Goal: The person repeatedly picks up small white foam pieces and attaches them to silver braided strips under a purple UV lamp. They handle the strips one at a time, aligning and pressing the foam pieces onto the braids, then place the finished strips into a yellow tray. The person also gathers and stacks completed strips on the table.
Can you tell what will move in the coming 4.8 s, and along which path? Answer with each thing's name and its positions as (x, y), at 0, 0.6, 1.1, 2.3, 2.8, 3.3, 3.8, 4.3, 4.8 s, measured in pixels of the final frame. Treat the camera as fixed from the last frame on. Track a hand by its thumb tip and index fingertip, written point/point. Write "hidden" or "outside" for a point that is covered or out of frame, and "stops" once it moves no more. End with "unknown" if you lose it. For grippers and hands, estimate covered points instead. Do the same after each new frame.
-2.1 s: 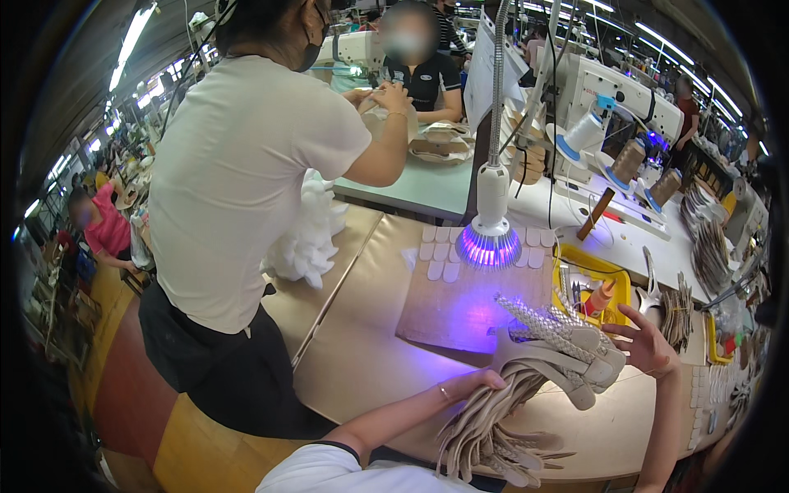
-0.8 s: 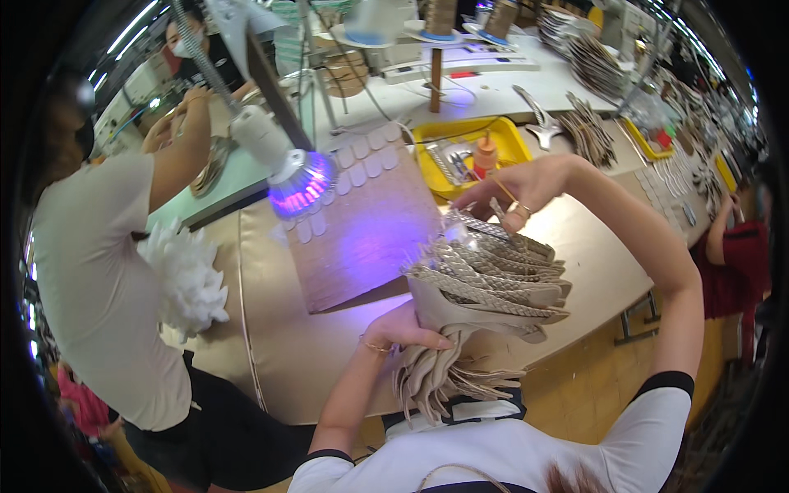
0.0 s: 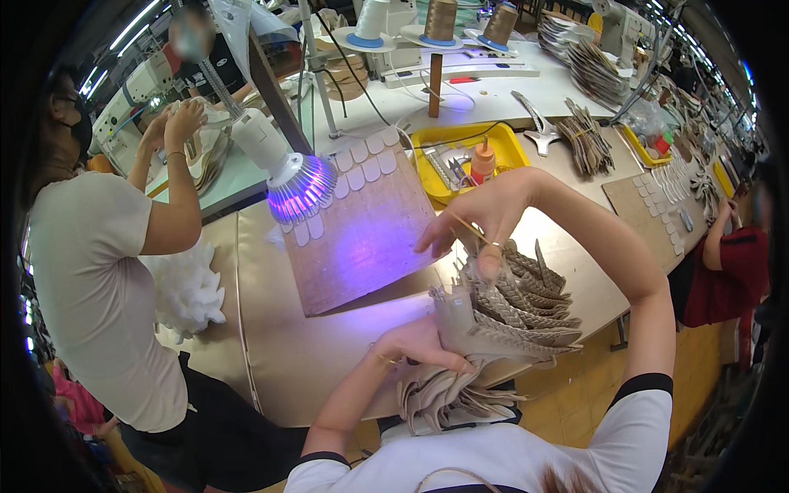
large bundle of silver shoe uppers with braided straps: (475, 345) (475, 321) (476, 319) (462, 329) (445, 306) (469, 289) (486, 273) (493, 298) (566, 358)
yellow rubber band: (470, 229) (503, 221) (540, 250) (477, 237) (554, 265) (545, 280) (483, 325) (483, 304) (558, 356)
left hand: (463, 374)/(476, 339) (478, 336)/(497, 305) (480, 321)/(490, 300) (442, 346)/(461, 317) (412, 315)/(437, 282) (466, 300)/(467, 276) (499, 308)/(500, 289) (496, 286)/(495, 281) (589, 370)/(578, 361)
right hand: (498, 281)/(420, 244) (517, 280)/(464, 289) (560, 279)/(516, 275) (484, 234)/(482, 259) (565, 274)/(515, 277) (593, 292)/(514, 290) (496, 344)/(462, 321) (543, 325)/(546, 320) (576, 362)/(581, 331)

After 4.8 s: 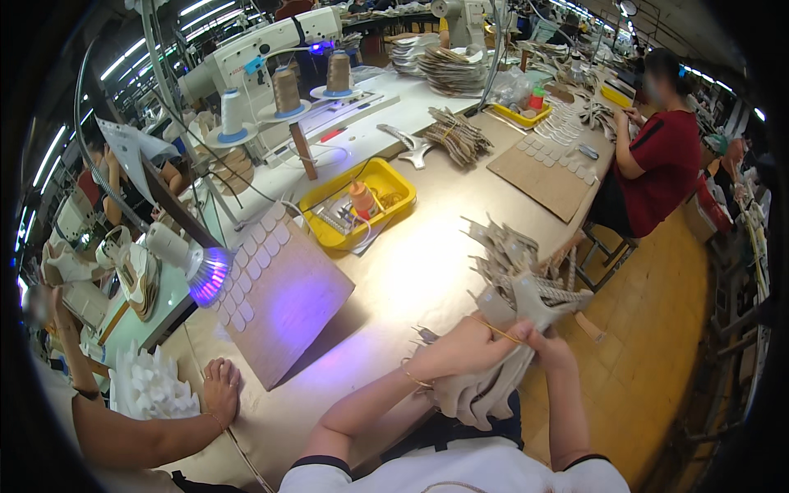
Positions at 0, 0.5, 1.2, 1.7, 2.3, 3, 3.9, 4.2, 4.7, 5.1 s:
large bundle of silver shoe uppers with braided straps: (512, 330) (560, 296) (559, 308) (584, 327) (585, 290) (597, 270) (622, 258) (631, 265) (627, 229) (623, 224)
yellow rubber band: (503, 333) (548, 298) (561, 324) (598, 313) hidden hidden (624, 238) (636, 245) (631, 212) hidden
left hand: (529, 328)/(522, 327) (580, 292)/(566, 297) (545, 315)/(537, 332) (406, 363)/(385, 333) (378, 409)/(357, 377) (376, 410)/(356, 378) (369, 406)/(350, 377) (358, 414)/(342, 387) (372, 388)/(345, 371) (435, 212)/(429, 194)
right hand: (523, 329)/(523, 301) (580, 303)/(561, 289) (578, 315)/(556, 298) (615, 301)/(590, 299) (612, 256)/(586, 258) (620, 217)/(595, 223) (634, 221)/(617, 231) (649, 232)/(632, 241) (643, 196)/(627, 204) (644, 191)/(626, 198)

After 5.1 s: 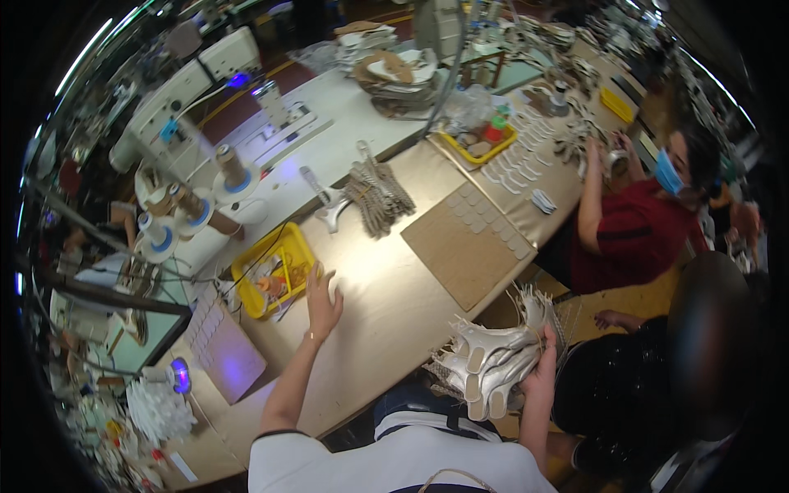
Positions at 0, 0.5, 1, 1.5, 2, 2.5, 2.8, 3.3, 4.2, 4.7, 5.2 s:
large bundle of silver shoe uppers with braided straps: (505, 351) (492, 350) (478, 353) (473, 345) (459, 341) (455, 332) (462, 338) (471, 351) (468, 355) (473, 349) (477, 349)
single Y-shaped silver shoe upper: (330, 206) (325, 203) (314, 186) (355, 168) (482, 332) (487, 312) (509, 317) (519, 332) (513, 337) (522, 343) (521, 350)
small bundle of silver braided strips: (376, 195) (376, 195) (376, 195) (376, 195) (376, 195) (376, 195) (376, 195) (379, 195) (414, 191) (406, 193) (406, 192)
left hand: (336, 291)/(331, 274) (345, 209)/(342, 190) (333, 188)/(333, 183) (352, 180)/(342, 170) (453, 340)/(462, 320) (446, 336)/(459, 312) (408, 253)/(393, 233) (389, 187)/(345, 205) (442, 194)/(430, 202) (438, 198)/(426, 206) (436, 197)/(424, 204)
right hand: (549, 324)/(529, 319) (538, 331)/(520, 326) (523, 329)/(504, 324) (507, 318)/(490, 315) (470, 323)/(462, 315) (463, 327)/(458, 315) (479, 325)/(476, 323) (491, 339)/(486, 338) (493, 341)/(487, 336) (486, 339)/(479, 340) (484, 340)/(476, 343)

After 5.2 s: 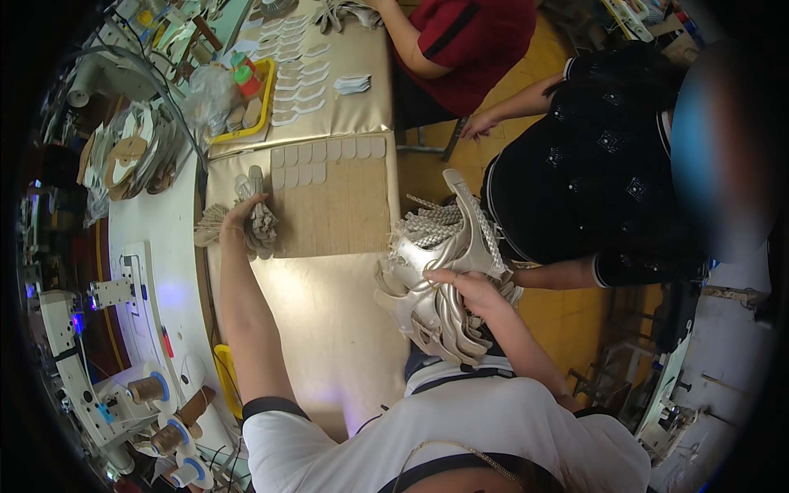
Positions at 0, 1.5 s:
left hand: (267, 193)/(267, 206) (257, 213)/(259, 219)

